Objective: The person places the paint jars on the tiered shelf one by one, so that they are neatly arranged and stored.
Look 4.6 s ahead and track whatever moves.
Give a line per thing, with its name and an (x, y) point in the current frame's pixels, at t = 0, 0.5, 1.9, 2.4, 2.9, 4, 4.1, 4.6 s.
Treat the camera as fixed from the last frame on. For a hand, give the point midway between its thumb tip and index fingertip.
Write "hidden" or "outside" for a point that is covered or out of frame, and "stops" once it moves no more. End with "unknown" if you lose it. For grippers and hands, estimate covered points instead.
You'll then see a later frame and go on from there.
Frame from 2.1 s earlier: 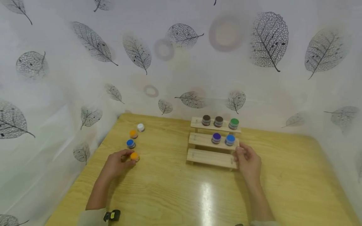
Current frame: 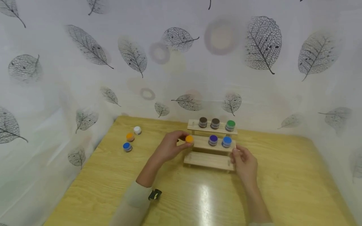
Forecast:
orange-lidded paint jar: (189, 140) (199, 139) stops
left hand: (191, 141) (201, 140) (191, 141) (169, 146) (148, 145) (124, 146) (125, 146) (129, 145)

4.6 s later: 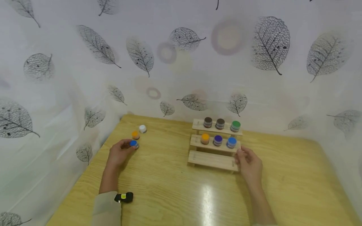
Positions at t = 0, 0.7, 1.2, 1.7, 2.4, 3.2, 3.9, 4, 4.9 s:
blue-lidded paint jar: (134, 144) (161, 145) (182, 150) (203, 154) (229, 162) stops
left hand: (134, 143) (161, 145) (182, 149) (204, 156) (231, 162) (231, 160) (188, 137) (182, 135) (134, 135)

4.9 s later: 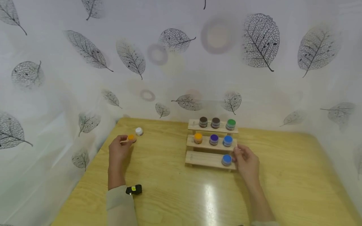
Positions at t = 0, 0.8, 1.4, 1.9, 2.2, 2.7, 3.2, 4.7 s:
orange-lidded paint jar: (132, 138) (132, 138) (140, 143) (154, 141) (168, 144) (188, 151) (206, 158) (212, 158)
left hand: (130, 138) (132, 138) (141, 143) (155, 143) (169, 146) (190, 153) (207, 160) (213, 157)

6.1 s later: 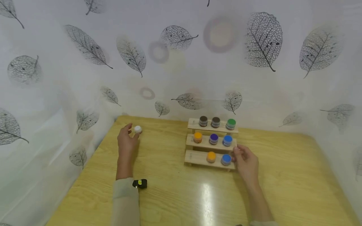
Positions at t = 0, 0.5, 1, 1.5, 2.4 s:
white-lidded paint jar: (138, 130) (137, 129) (141, 132) (160, 131) (198, 151)
left hand: (134, 129) (137, 128) (142, 132) (160, 132) (197, 153)

